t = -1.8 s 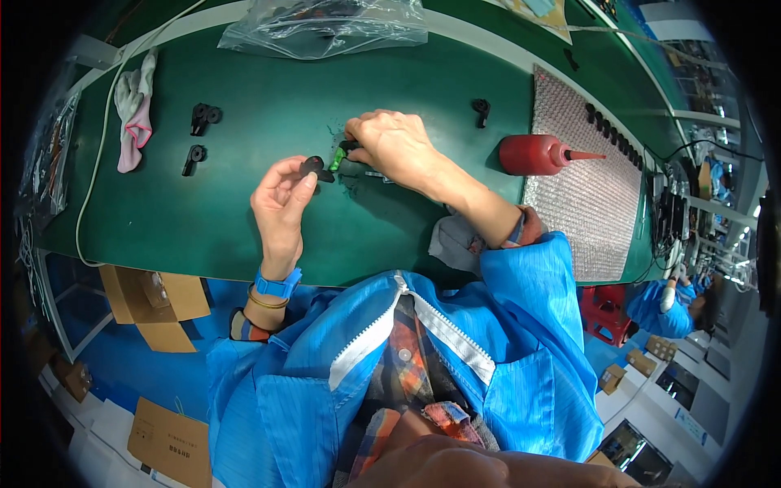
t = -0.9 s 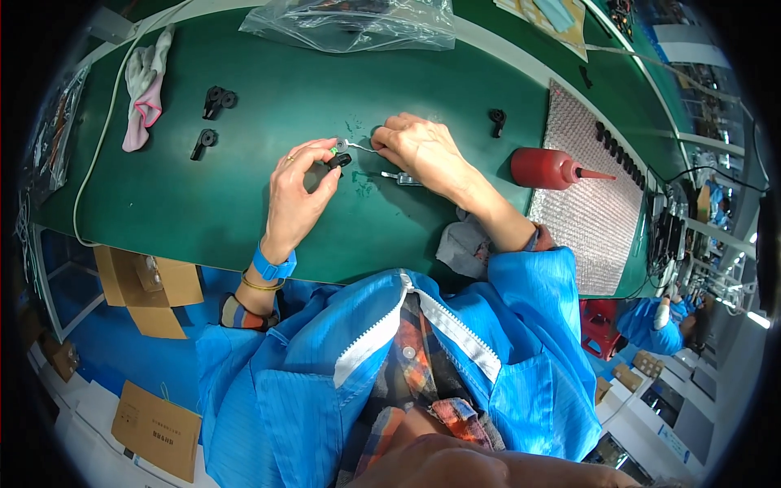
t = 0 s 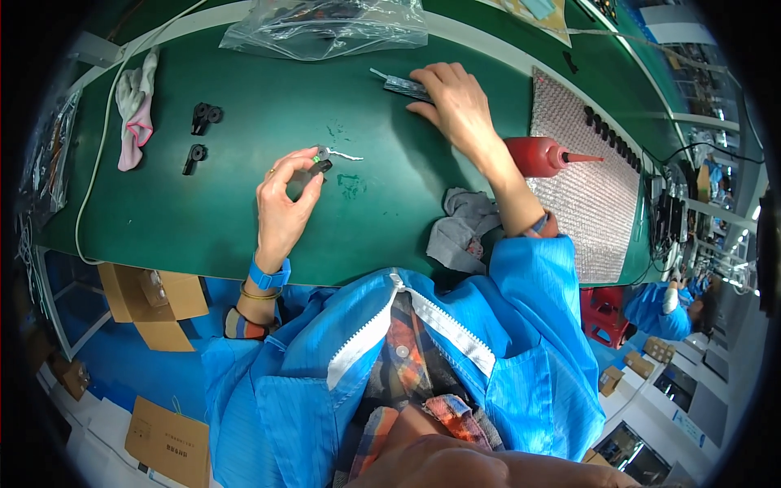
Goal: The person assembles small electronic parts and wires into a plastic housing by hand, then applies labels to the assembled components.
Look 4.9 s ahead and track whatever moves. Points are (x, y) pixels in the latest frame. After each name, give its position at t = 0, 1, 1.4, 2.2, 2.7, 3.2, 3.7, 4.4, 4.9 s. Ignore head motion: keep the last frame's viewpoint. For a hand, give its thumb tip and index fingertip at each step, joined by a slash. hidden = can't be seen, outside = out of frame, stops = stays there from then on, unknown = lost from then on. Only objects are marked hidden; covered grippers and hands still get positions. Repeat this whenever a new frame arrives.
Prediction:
black plastic earbud shell: (320, 167) (350, 192) (360, 200) (386, 198) (326, 163) (321, 169) stops
earbud part with green circuit board and wire: (321, 154) (326, 165) (344, 201) (370, 206) (364, 195) (364, 195) (360, 222) (383, 229) (385, 239)
left hand: (315, 181)/(313, 168) (335, 195)/(337, 185) (348, 215)/(355, 201) (366, 207)/(371, 195) (319, 173)/(313, 162) (334, 200)/(325, 178) (374, 226)/(372, 210) (389, 242)/(390, 220) (393, 241)/(399, 229)
right hand: (418, 109)/(416, 94) (373, 168)/(371, 165) (385, 186)/(380, 181) (400, 192)/(398, 184) (396, 187)/(395, 177) (382, 189)/(383, 181) (409, 225)/(407, 208) (423, 226)/(422, 213) (437, 246)/(437, 232)

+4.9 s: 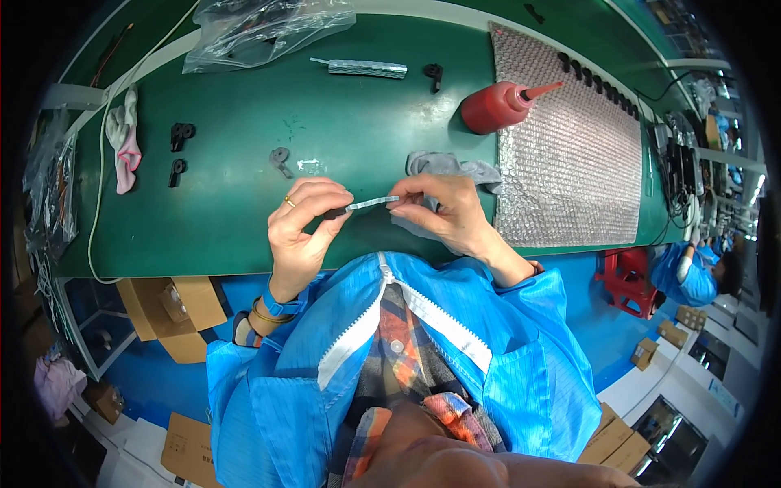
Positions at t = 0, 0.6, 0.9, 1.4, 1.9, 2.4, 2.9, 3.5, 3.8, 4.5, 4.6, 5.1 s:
black plastic earbud shell: (281, 160) (281, 160) (281, 160) (281, 160) (281, 160) (281, 160) (281, 160) (281, 160) (281, 160) (281, 160) (281, 160) (293, 172)
earbud part with green circuit board and wire: (336, 212) (342, 223) (343, 221) (343, 222) (343, 225) (343, 216) (348, 212) (360, 216) (345, 199) (328, 142) stops
left hand: (350, 215)/(350, 201) (375, 224)/(375, 206) (384, 222)/(384, 209) (381, 219)/(379, 213) unknown
right hand: (397, 214)/(395, 199) (405, 218)/(401, 210) (404, 222)/(402, 217) (403, 213)/(401, 206) (401, 222)/(396, 214) (403, 211)/(398, 204) (411, 204)/(401, 196) (418, 193)/(407, 185) (419, 179)/(414, 172) (419, 195)/(415, 186) (417, 198)/(413, 190) (414, 189)/(410, 180)

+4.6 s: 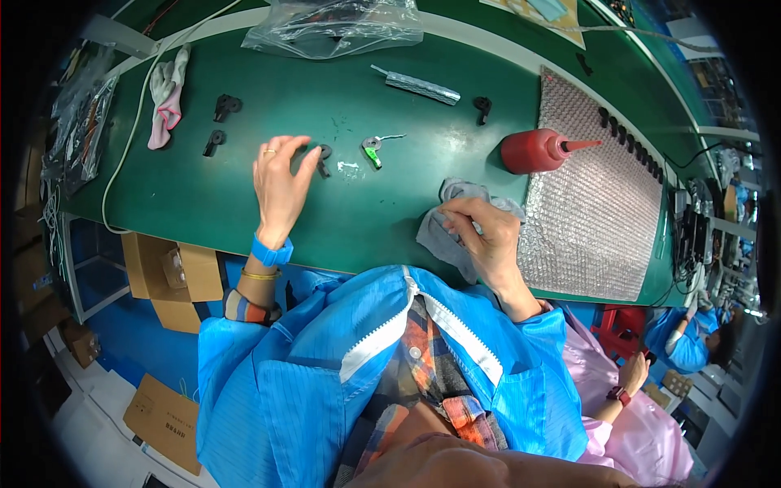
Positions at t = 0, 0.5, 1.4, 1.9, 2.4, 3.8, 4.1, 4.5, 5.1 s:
black plastic earbud shell: (323, 156) (333, 170) (392, 245) (422, 270) (437, 274) (449, 279) (454, 272) (443, 272) (429, 266)
left hand: (321, 155)/(313, 141) (328, 172)/(324, 157) (388, 251)/(390, 230) (419, 279)/(423, 257) (430, 284)/(437, 266) (435, 287)/(445, 274) (433, 281)/(444, 272) (437, 285)/(440, 264) (428, 278)/(430, 259)
right hand: (448, 222)/(446, 213) (447, 213)/(445, 203) (414, 253)/(412, 251) (431, 267)/(435, 270) unknown

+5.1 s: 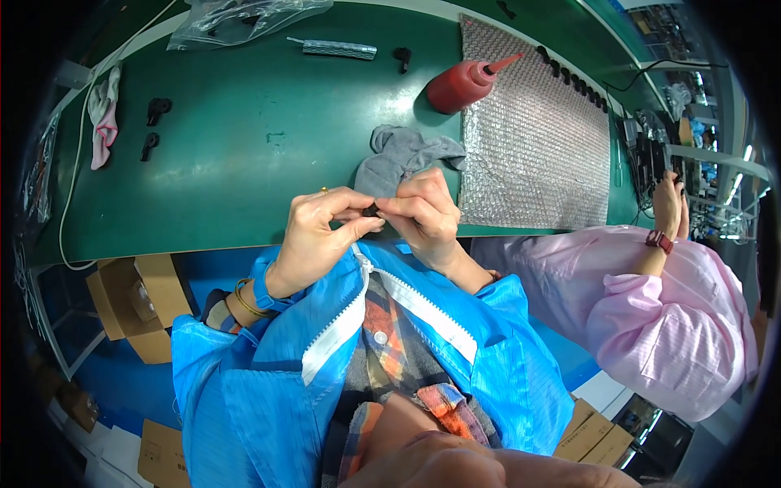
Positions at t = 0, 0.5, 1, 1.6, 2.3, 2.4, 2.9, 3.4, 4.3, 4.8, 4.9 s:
black plastic earbud shell: (371, 211) (375, 204) (381, 202) (397, 189) (394, 186) (399, 186) (399, 186) (397, 192) (407, 195) stops
left hand: (375, 229)/(374, 208) (376, 222)/(375, 202) (377, 217)/(379, 199) (380, 209)/(391, 195) (386, 200)/(392, 184) (394, 204)/(394, 185) (393, 201)/(392, 183) (396, 209)/(393, 189) (404, 212)/(401, 194) stops
right hand: (376, 213)/(379, 205) (401, 195)/(399, 184) (389, 205)/(390, 197) (406, 199)/(409, 185) (404, 183)/(406, 181) (410, 172)/(407, 174) (412, 179)/(411, 179) (407, 192)/(407, 189) (421, 186)/(420, 184) (409, 194)/(408, 189) (417, 191)/(416, 188)

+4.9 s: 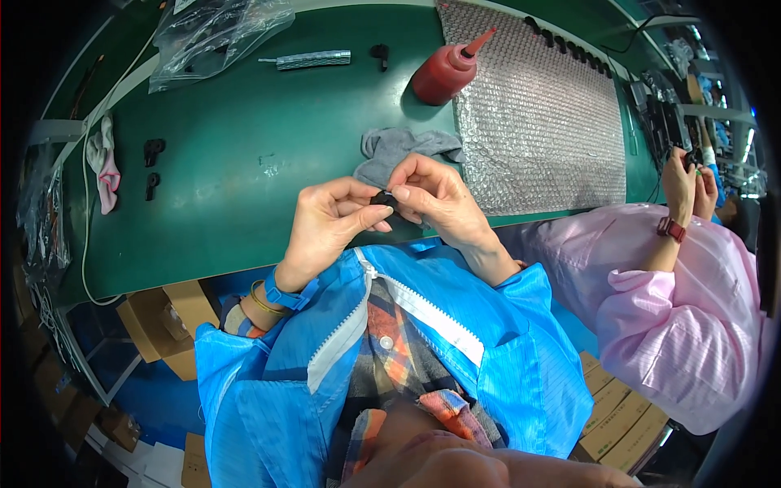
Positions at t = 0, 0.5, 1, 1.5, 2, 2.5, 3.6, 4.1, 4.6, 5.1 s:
black plastic earbud shell: (383, 200) (385, 202) (382, 195) (376, 207) (387, 197) (388, 192) (381, 201) (376, 203) (374, 200) (364, 187)
left hand: (385, 214)/(381, 199) (386, 217)/(382, 203) (371, 211)/(374, 198) (376, 213)/(377, 197) (378, 210)/(379, 194) (382, 206)/(384, 186) (373, 212)/(370, 195) (370, 213)/(368, 194) (368, 208)/(368, 194) (350, 179)/(363, 175)
right hand: (395, 194)/(395, 191) (396, 191)/(392, 191) (392, 193)/(384, 181) (380, 197)/(371, 193) (400, 178)/(377, 188) (400, 183)/(379, 182) (395, 214)/(391, 194) (388, 218)/(388, 200) (385, 214)/(388, 195) (382, 204)/(386, 192)

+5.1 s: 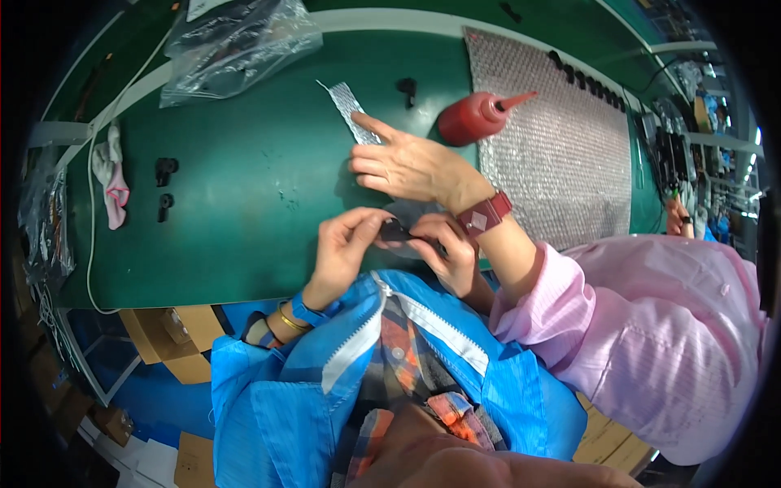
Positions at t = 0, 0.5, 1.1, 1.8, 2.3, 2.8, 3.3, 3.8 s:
black plastic earbud shell: (394, 231) (398, 236) (402, 240) (420, 243) (431, 246) (432, 248) (434, 247) (462, 231)
left hand: (382, 223)/(393, 218) (384, 227)/(398, 226) (390, 237)/(400, 231) (407, 236)/(418, 231) (418, 245)/(426, 240) (425, 245)/(434, 245) (423, 254)/(429, 249) (432, 233)/(440, 232)
right hand: (410, 247)/(416, 236) (413, 255)/(417, 245) (416, 255)/(422, 250) (434, 253)/(439, 249) (439, 253)/(442, 251) (438, 253)/(442, 251) (437, 254)/(441, 253) (473, 241)/(478, 237)

